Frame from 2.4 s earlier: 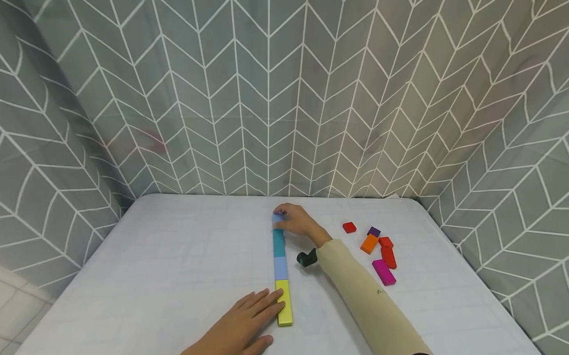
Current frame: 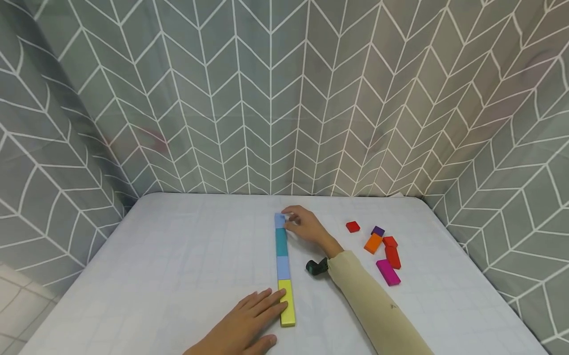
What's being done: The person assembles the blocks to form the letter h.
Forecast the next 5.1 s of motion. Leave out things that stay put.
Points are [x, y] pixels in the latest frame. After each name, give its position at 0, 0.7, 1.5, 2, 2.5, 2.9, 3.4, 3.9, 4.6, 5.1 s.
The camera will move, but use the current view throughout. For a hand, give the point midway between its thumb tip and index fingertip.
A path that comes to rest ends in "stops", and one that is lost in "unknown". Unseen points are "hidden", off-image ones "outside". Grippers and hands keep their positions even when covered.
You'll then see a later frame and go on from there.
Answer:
right hand: [282, 220] [287, 222] [289, 224] [294, 224] [301, 225] [319, 223] [348, 226] [373, 229] [390, 240] [396, 257]

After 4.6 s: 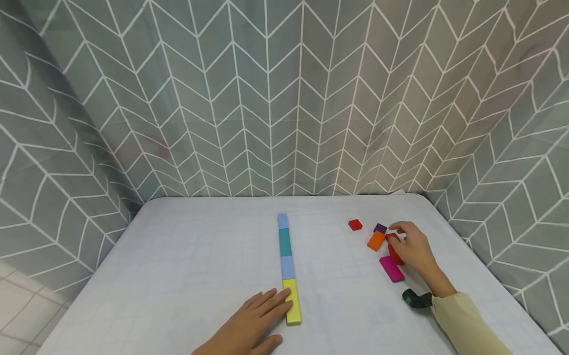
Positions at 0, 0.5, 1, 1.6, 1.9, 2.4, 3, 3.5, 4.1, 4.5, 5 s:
long red block: [395, 255] [394, 248] [396, 248] [396, 247] [391, 244] [379, 242] [359, 244] [345, 244] [331, 245] [318, 247] [313, 251]
right hand: [392, 236] [398, 254] [398, 255] [398, 254] [392, 248] [380, 245] [358, 248] [343, 249] [328, 250] [315, 252] [310, 255]

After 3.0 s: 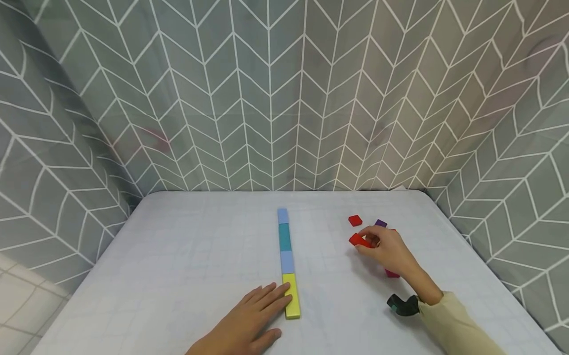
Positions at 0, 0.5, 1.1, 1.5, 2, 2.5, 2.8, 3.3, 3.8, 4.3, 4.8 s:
long red block: [360, 242] [346, 241] [331, 242] [319, 244] [314, 247] [311, 250] [308, 251] [307, 253] stops
right hand: [358, 245] [343, 245] [328, 246] [315, 248] [310, 252] [306, 255] [304, 256] [302, 257] [300, 258] [299, 257] [303, 253]

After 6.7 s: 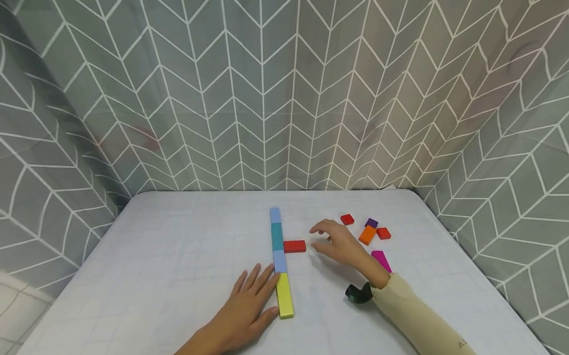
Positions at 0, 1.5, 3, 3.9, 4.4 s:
right hand: [310, 240] [377, 273] [372, 226] [347, 218] [344, 223]

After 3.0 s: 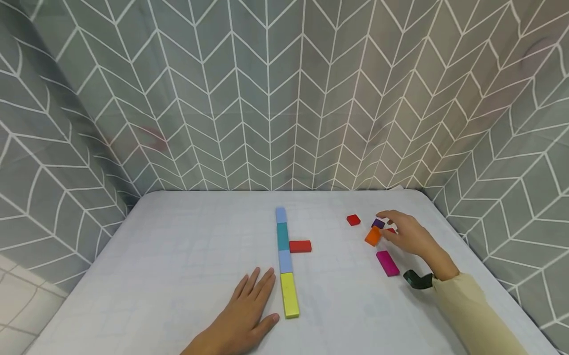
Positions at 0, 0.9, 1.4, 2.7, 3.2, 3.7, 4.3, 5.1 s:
small red square block: [353, 220] [353, 220] [353, 221] [335, 231] [327, 237] [321, 241] [317, 245] [316, 245]
right hand: [379, 227] [353, 218] [350, 224] [333, 234] [324, 241] [317, 245] [313, 249] [312, 250]

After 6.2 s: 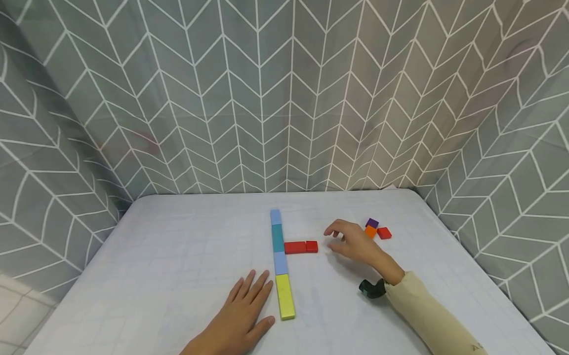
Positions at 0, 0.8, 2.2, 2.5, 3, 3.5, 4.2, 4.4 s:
small red square block: [384, 233] hidden [386, 232] [385, 230] [375, 228] [361, 233] [344, 239] [339, 241]
right hand: [327, 243] [366, 233] [385, 236] [385, 233] [374, 230] [360, 235] [343, 242] [338, 244]

